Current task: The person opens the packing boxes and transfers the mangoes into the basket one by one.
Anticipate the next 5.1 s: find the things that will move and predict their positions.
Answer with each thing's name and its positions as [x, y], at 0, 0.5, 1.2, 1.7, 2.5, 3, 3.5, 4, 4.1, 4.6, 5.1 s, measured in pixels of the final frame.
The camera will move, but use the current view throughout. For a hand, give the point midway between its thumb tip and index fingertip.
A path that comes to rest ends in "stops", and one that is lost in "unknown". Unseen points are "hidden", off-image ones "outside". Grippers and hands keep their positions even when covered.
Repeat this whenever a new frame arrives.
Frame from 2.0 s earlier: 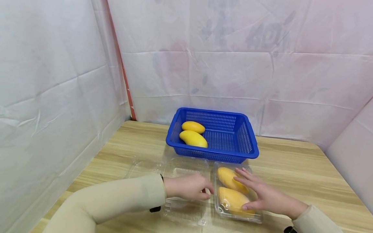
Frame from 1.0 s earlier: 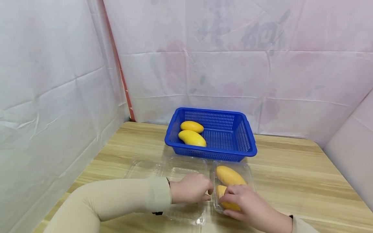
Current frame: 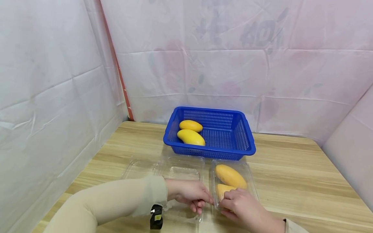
clear plastic clamshell box: [233, 187] [233, 186] [229, 182] [228, 182] [228, 182] [227, 182] [227, 182] [228, 183] stops
yellow mango: [231, 195] [231, 195] [227, 193] [226, 191] [225, 190] [225, 190] [225, 190] [225, 193] [225, 194] [224, 197] [224, 198]
left hand: [220, 209] [221, 209] [222, 204] [226, 205] [228, 207] [229, 207] [227, 206] [223, 207] [223, 201] [217, 164] [218, 164]
right hand: [228, 215] [227, 215] [228, 210] [232, 210] [236, 208] [236, 208] [235, 207] [237, 209] [237, 210] [237, 216] [234, 217]

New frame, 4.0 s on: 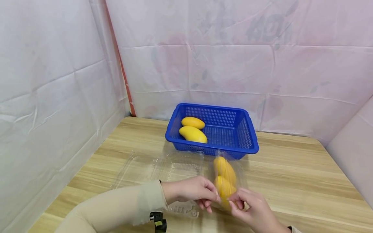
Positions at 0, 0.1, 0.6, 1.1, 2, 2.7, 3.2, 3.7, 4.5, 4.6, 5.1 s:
clear plastic clamshell box: [229, 181] [229, 182] [227, 184] [228, 184] [228, 185] [229, 185] [229, 186] [230, 185] [237, 185] stops
yellow mango: [226, 192] [226, 192] [225, 195] [225, 196] [228, 197] [227, 198] [226, 198] [225, 199] [224, 199] stops
left hand: [224, 205] [223, 199] [219, 162] [220, 162] [223, 160] [222, 160] [223, 160] [219, 160] [217, 162] stops
right hand: [238, 208] [238, 208] [238, 215] [234, 215] [223, 159] [223, 159] [226, 159] [235, 154] [254, 152] [256, 152] [262, 151]

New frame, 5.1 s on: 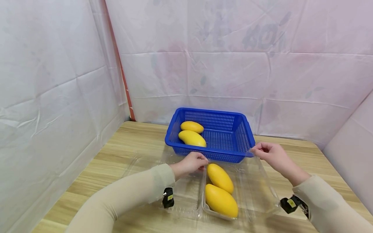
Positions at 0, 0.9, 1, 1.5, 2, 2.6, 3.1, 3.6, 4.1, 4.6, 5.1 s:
clear plastic clamshell box: [239, 188] [243, 187] [244, 187] [247, 188] [248, 190] [248, 193] [247, 193] [246, 194] stops
left hand: [214, 165] [213, 165] [212, 165] [213, 165] [212, 164] [212, 165] [211, 166] [212, 171] [212, 178] [207, 176] [185, 156]
right hand: [260, 154] [270, 151] [272, 152] [281, 158] [289, 164] [291, 173] [289, 177] [286, 181] [283, 183] [282, 187] [280, 186]

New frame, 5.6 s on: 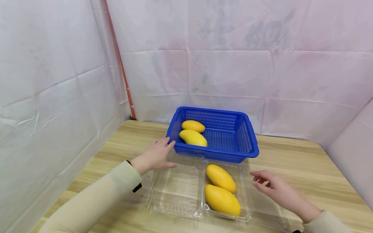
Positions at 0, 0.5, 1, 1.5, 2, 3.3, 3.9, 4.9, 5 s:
right hand: [258, 181] [227, 198] [223, 199] [222, 199] [222, 199] [222, 199] [221, 199] [221, 197] [222, 196]

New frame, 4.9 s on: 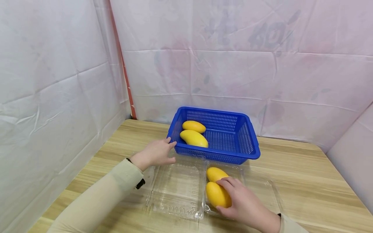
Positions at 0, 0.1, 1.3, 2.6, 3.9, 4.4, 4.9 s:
yellow mango: [220, 196] [221, 196] [225, 186] [226, 178] [230, 168] [232, 163] [234, 157]
right hand: [222, 198] [223, 197] [230, 188] [230, 181] [235, 170] [238, 165] [240, 159]

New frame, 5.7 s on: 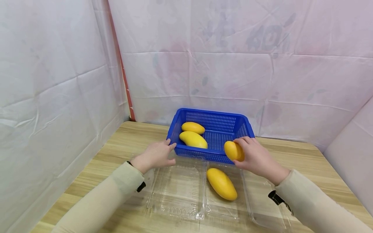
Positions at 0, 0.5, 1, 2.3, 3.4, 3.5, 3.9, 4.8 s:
yellow mango: [235, 151] [235, 149] [234, 146] [230, 139] [224, 134] [223, 134] [220, 132] [220, 128]
right hand: [241, 153] [242, 151] [241, 148] [237, 141] [231, 137] [230, 136] [226, 134] [226, 130]

